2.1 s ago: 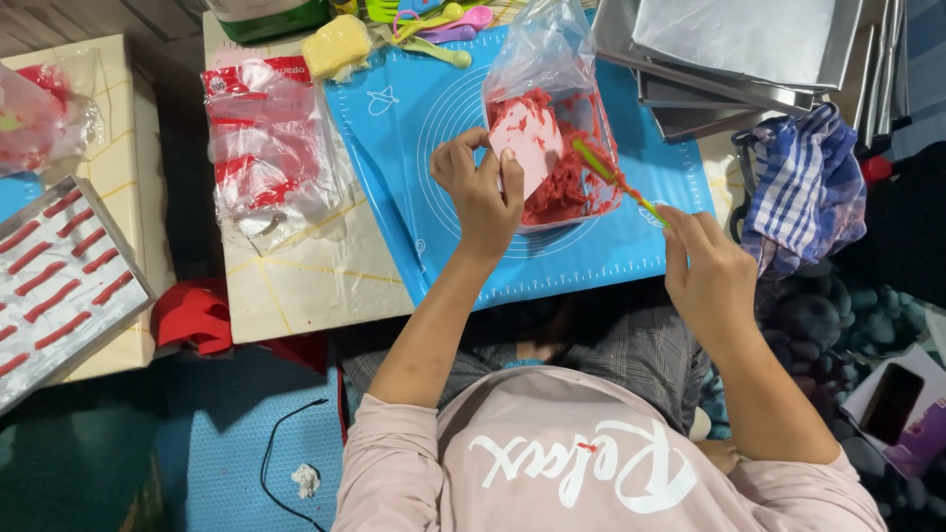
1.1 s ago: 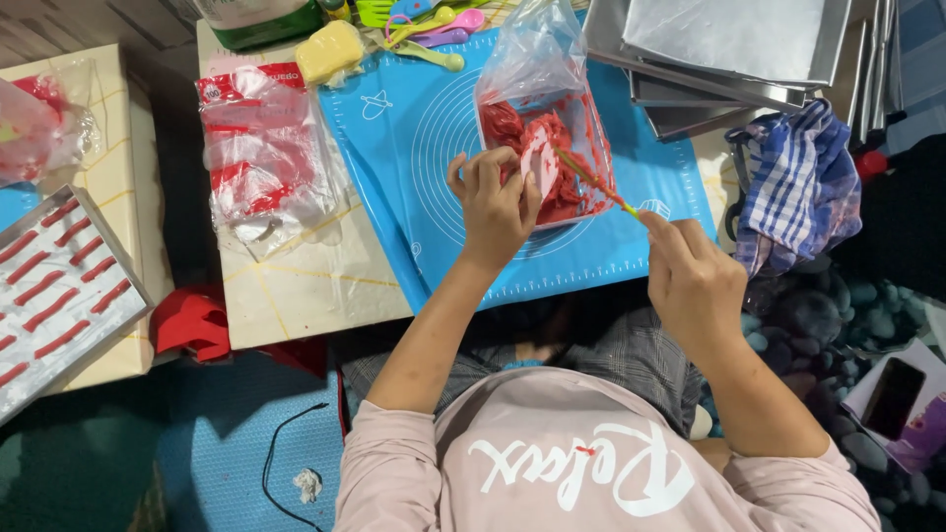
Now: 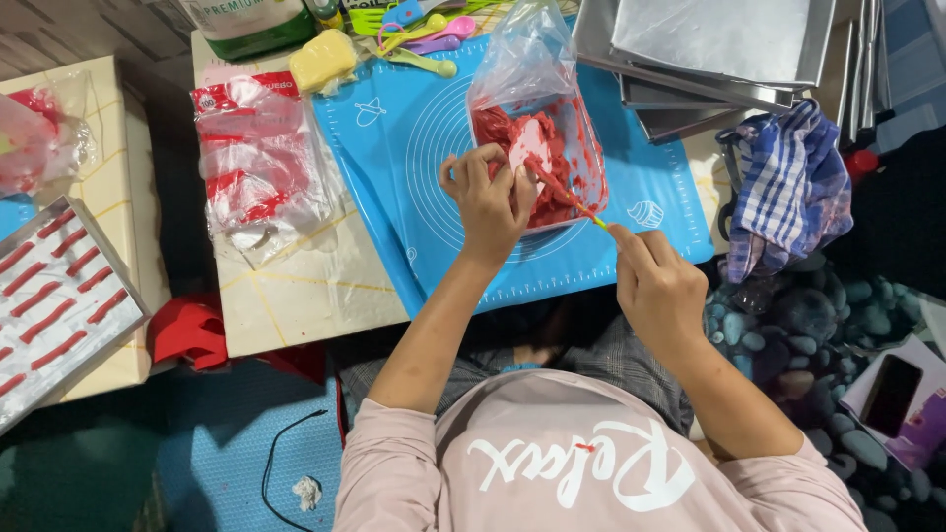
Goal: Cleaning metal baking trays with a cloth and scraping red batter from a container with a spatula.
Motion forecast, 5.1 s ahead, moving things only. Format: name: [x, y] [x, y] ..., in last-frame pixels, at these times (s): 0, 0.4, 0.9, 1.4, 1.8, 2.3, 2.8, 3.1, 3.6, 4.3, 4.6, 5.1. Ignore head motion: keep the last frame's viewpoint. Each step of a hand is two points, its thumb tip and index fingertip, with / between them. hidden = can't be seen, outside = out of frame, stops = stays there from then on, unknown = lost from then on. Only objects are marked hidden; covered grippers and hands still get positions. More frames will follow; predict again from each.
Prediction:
pink plastic dough scraper: [529, 149] [536, 167] [518, 153] [512, 160] [508, 151] [523, 158] [535, 200] [527, 193] [517, 190] [513, 151] [515, 165] [521, 173]
green spatula: [576, 204] [602, 175] [580, 203] [604, 175] [579, 206] [603, 169] [626, 170] [606, 194] [604, 202] [572, 215] [576, 209] [600, 182]
left hand: [522, 163]/[517, 186] [524, 176]/[514, 206] [512, 165]/[507, 198] [498, 168]/[495, 199] [498, 161]/[495, 197] [517, 175]/[504, 196] [523, 212]/[531, 204] [510, 194]/[511, 176] [526, 199]/[527, 232] [505, 175]/[513, 213] [503, 189]/[505, 229] [504, 202]/[501, 242]
right hand: [629, 240]/[611, 228] [638, 201]/[623, 190] [628, 240]/[613, 228] [643, 207]/[630, 194] [624, 239]/[611, 227] [644, 199]/[633, 189] [662, 200]/[655, 186] [642, 227]/[636, 215] [639, 237]/[635, 226] [601, 261]/[597, 248] [607, 251]/[602, 238] [629, 221]/[625, 211]

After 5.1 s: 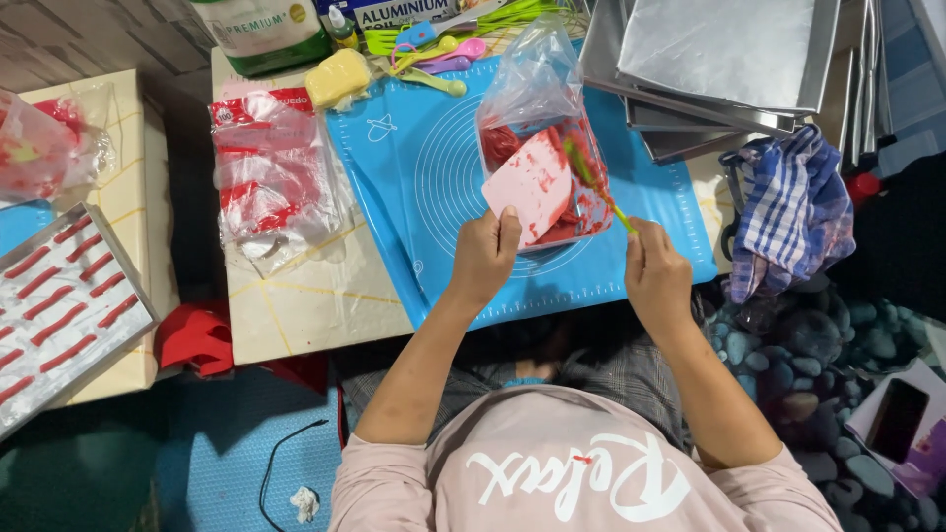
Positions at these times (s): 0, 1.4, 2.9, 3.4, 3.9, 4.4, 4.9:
pink plastic dough scraper: [528, 183] [534, 195] [527, 186] [520, 185] [509, 178] [521, 187] [528, 195]
green spatula: [605, 194] [569, 205] [608, 217] [609, 223] [611, 225] [570, 216] [572, 201]
left hand: [510, 211]/[507, 250] [532, 217]/[519, 252] [505, 199]/[524, 225] [500, 198]/[517, 221] [491, 194]/[509, 218] [512, 213]/[514, 248] [527, 225]/[520, 264]
right hand: [633, 232]/[629, 222] [605, 249]/[598, 233] [626, 246]/[618, 240] [634, 251]/[626, 242] [646, 252]/[637, 246] [599, 262]/[594, 245] [599, 247]/[594, 228]

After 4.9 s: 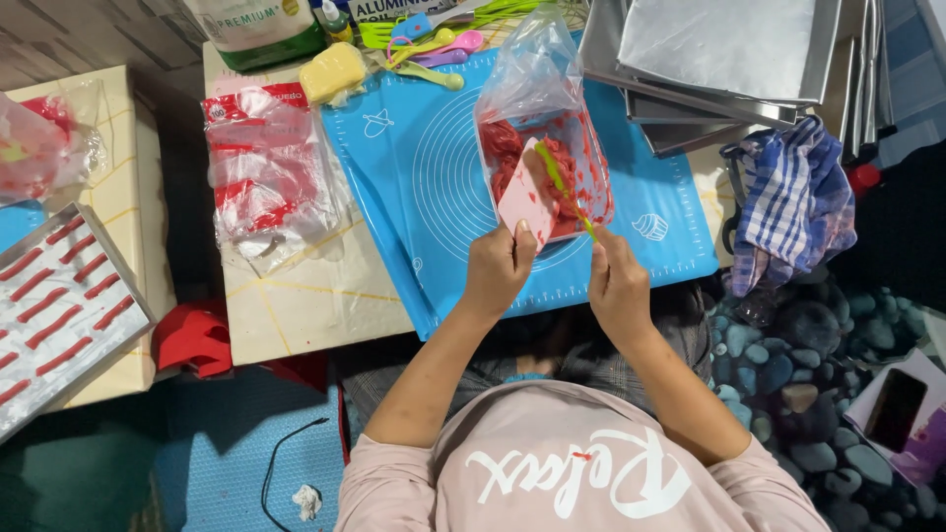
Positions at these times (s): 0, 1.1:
pink plastic dough scraper: [526, 194] [524, 164]
left hand: [526, 224]/[519, 263] [522, 195]/[522, 233]

